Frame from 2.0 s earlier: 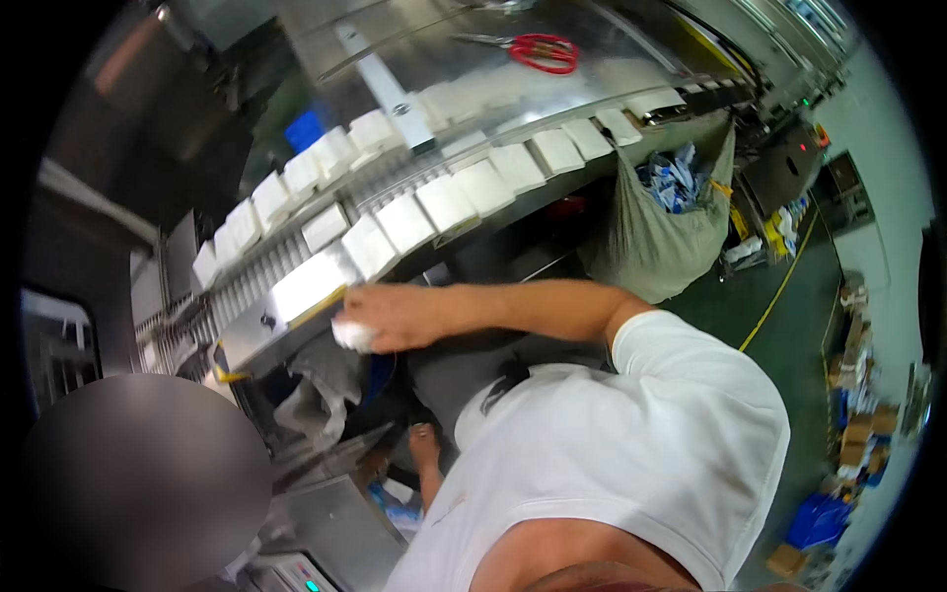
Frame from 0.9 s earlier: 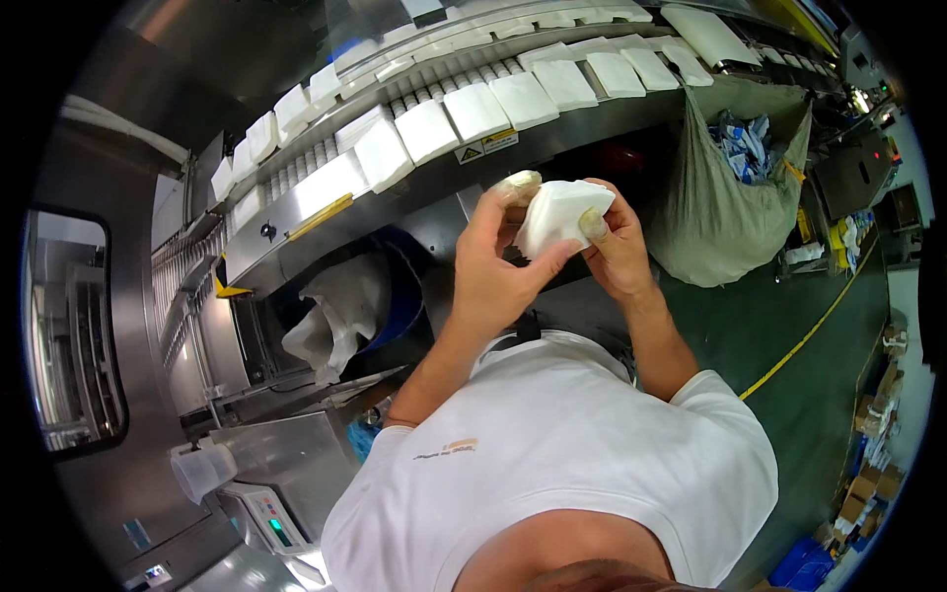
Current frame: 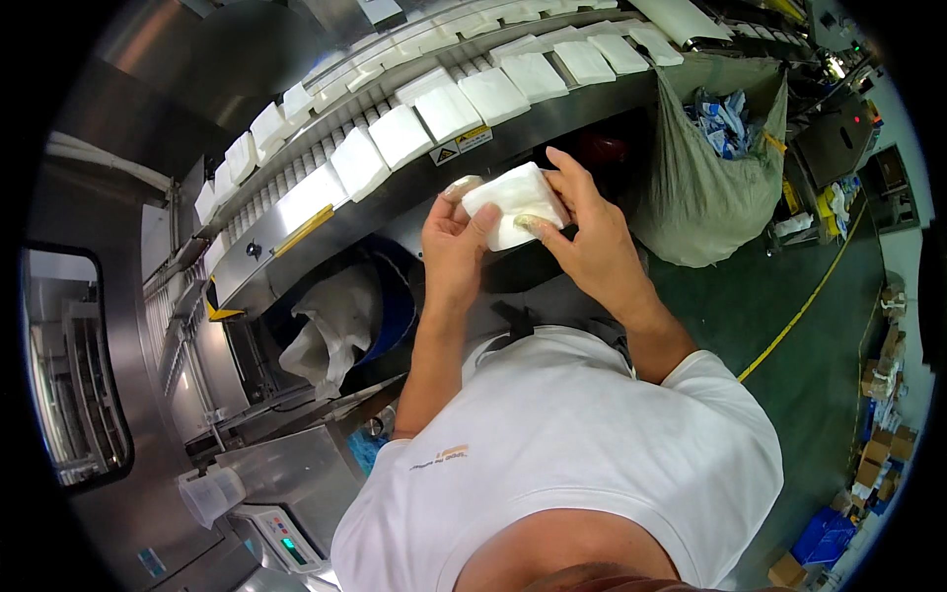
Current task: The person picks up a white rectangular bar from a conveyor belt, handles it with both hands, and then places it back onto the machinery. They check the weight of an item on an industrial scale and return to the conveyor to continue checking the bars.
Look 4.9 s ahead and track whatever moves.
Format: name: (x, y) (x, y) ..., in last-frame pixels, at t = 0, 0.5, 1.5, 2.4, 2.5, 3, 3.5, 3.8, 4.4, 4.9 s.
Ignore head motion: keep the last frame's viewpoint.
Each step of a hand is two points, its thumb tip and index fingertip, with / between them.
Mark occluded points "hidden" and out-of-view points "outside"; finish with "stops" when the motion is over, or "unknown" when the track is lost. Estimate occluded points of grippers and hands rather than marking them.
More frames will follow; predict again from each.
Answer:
white folded wipe stack: (513, 206) (502, 219) (481, 256) (325, 118) (322, 153) hidden hidden hidden hidden hidden
white folded wipe stack: hidden hidden hidden hidden hidden hidden hidden (290, 183) (292, 298) (316, 299)
left hand: (492, 205)/(479, 181) (490, 220)/(464, 196) (466, 250)/(441, 226) (339, 236)/(322, 226) (338, 262)/(319, 251) (347, 364)/(326, 344) (392, 347)/(382, 325) (378, 343)/(366, 323) (300, 313)/(283, 296) (323, 304)/(301, 296)
right hand: (532, 221)/(553, 155) (531, 221)/(528, 189) (495, 248)/(486, 232) (336, 96)/(345, 103) (345, 102)/(362, 104) (317, 134)/(330, 130) (276, 188)/(307, 173) (301, 177)/(313, 159) (300, 289)/(303, 269) (278, 211)/(288, 204)

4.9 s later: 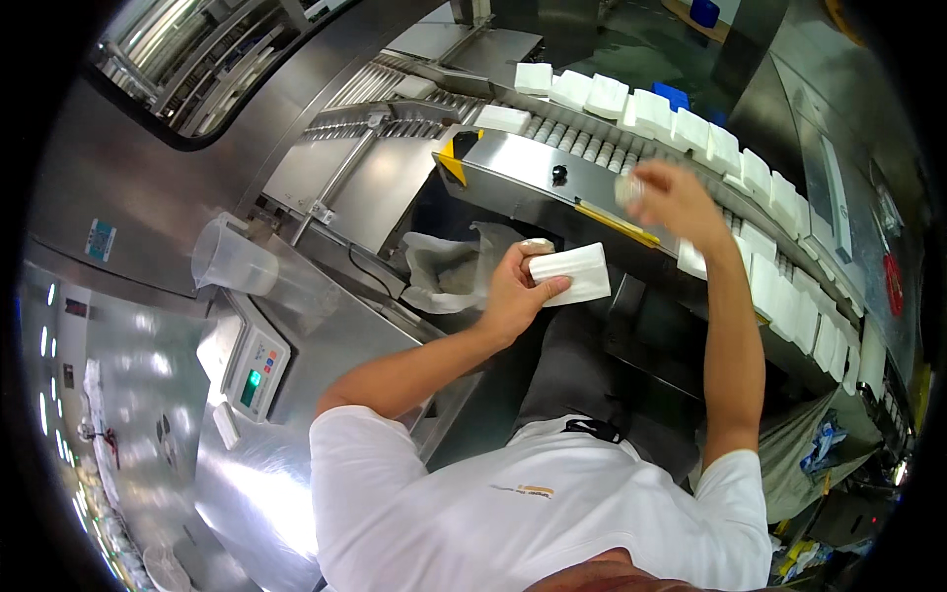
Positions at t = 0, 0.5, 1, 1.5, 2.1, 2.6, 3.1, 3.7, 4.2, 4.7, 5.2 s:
white folded wipe stack: (571, 275) (590, 293) (586, 294) (578, 295) (577, 302) (582, 302) (693, 183) (738, 225) hidden hidden hidden
white folded wipe stack: (503, 118) (608, 153) hidden hidden hidden hidden hidden hidden hidden hidden hidden
white folded wipe stack: hidden hidden hidden hidden hidden hidden hidden hidden (570, 145) (622, 136) (583, 276)
left hand: (570, 284)/(553, 251) (585, 301)/(575, 265) (580, 305)/(571, 268) (558, 300)/(550, 264) (561, 308)/(553, 269) (569, 307)/(558, 265) (571, 301)/(573, 277) (575, 301)/(575, 282) (571, 310)/(572, 287) (577, 300)/(578, 274) (569, 287)/(558, 245)
right hand: (631, 189)/(631, 190) (618, 152)/(626, 158) (593, 116)/(596, 122) (591, 309)/(601, 266) (594, 309)/(594, 288) (600, 314)/(600, 291) (716, 190)/(708, 184) (661, 160)/(665, 165) (599, 145)/(622, 154) (649, 133)/(641, 131) (609, 289)/(622, 261)

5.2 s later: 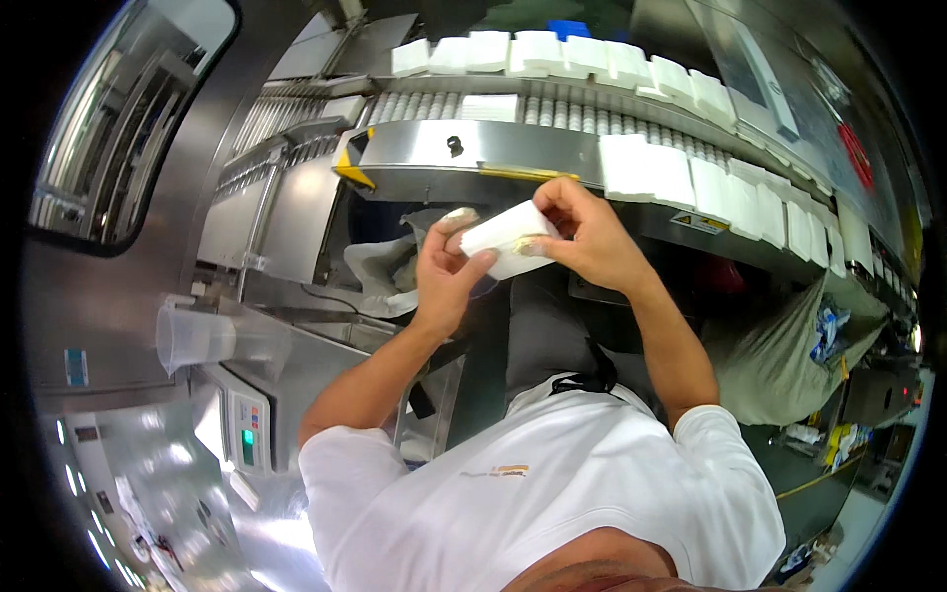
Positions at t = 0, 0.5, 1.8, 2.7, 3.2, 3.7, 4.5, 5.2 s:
white folded wipe stack: (511, 240) (494, 259) (537, 118) hidden hidden hidden hidden hidden
white folded wipe stack: (624, 166) (624, 166) (624, 166) (624, 166) (613, 163) (620, 170) (532, 265) (535, 276)
left hand: (493, 258)/(471, 218) (482, 257)/(460, 224) (530, 302)/(522, 247) (521, 347)/(523, 311) (515, 346)/(521, 313) (517, 327)/(521, 286) (521, 280)/(501, 242) (524, 300)/(502, 249)
right hand: (531, 247)/(536, 214) (532, 261)/(534, 241) (510, 81)/(514, 75) (631, 203)/(623, 174) (614, 194)/(611, 164) (609, 203)/(612, 177) (559, 286)/(553, 254) (557, 283)/(553, 260)

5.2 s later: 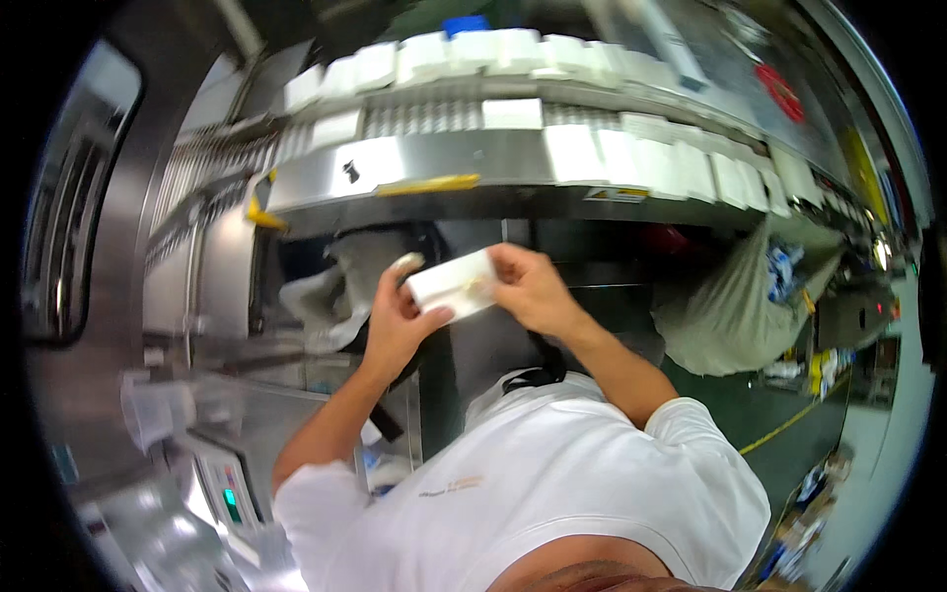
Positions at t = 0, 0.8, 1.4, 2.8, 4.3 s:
white folded wipe stack: (454, 286) (456, 296) (454, 302) (784, 349) (821, 423)
left hand: (448, 311)/(419, 263) (447, 313)/(424, 262) (446, 315)/(423, 264) (775, 345)/(776, 324) (811, 427)/(803, 416)
right hand: (479, 288)/(471, 265) (471, 305)/(469, 278) (467, 313)/(466, 287) (846, 266)/(845, 260) (786, 373)/(780, 367)

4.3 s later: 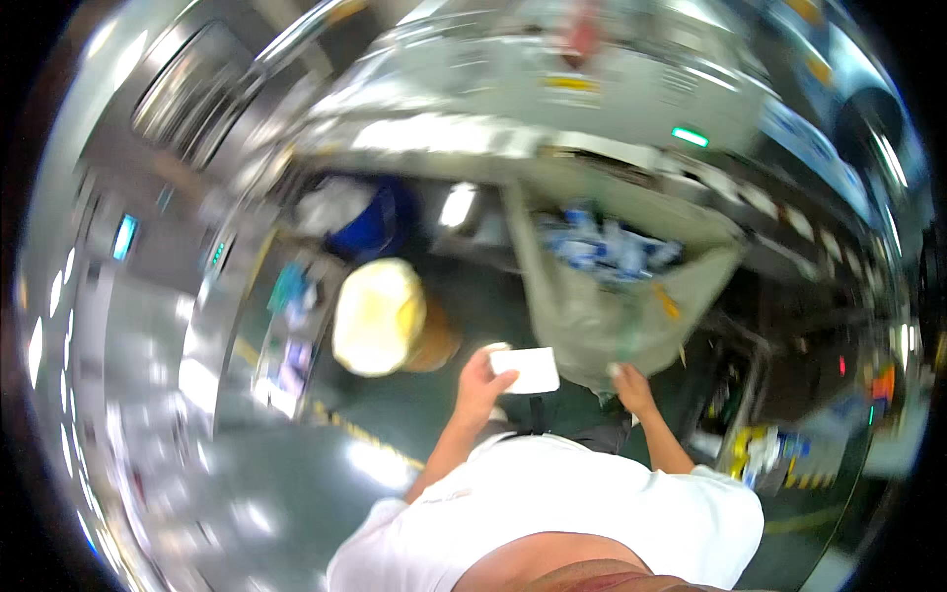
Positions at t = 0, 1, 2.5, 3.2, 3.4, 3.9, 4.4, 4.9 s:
white folded wipe stack: (524, 370) (418, 266) (436, 308) (391, 246) (383, 217) (349, 214) (335, 218) (332, 224)
left hand: (513, 372)/(505, 351) (408, 266)/(408, 256) (428, 306)/(434, 285) (385, 245)/(388, 226) (375, 216)/(379, 202) (345, 210)/(350, 202) (330, 222)/(338, 208) (328, 226)/(335, 210)
right hand: (614, 374)/(614, 369) (561, 396)/(563, 410) (443, 324)/(451, 312) (398, 259)/(407, 250) (389, 224)/(396, 219) (353, 218)/(361, 216) (335, 223)/(343, 219) (333, 228)/(340, 227)

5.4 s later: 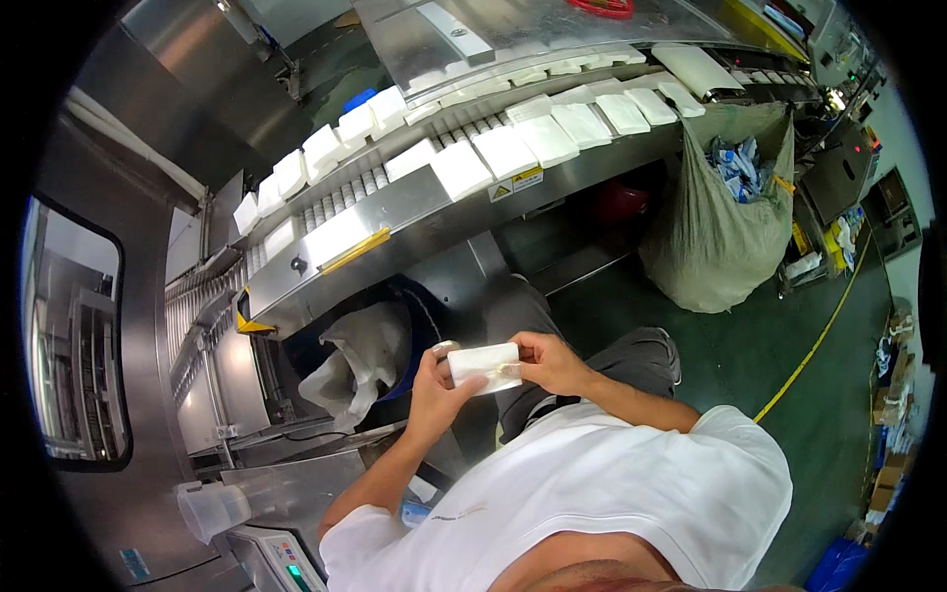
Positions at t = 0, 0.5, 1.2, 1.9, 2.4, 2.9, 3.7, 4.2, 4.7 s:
white folded wipe stack: (485, 367) (489, 372) (494, 347) (489, 356) (477, 366) (471, 366) (475, 375) (473, 374) (470, 367)
left hand: (484, 379)/(460, 349) (479, 378)/(463, 353) (491, 363)/(465, 329) (482, 371)/(456, 337) (474, 377)/(454, 349) (468, 376)/(449, 348) (469, 374)/(451, 347) (465, 370)/(447, 346) (470, 374)/(444, 342)
right hand: (506, 372)/(502, 361) (507, 382)/(500, 365) (510, 349)/(507, 343) (510, 369)/(504, 355) (497, 377)/(492, 363) (495, 376)/(486, 361) stops

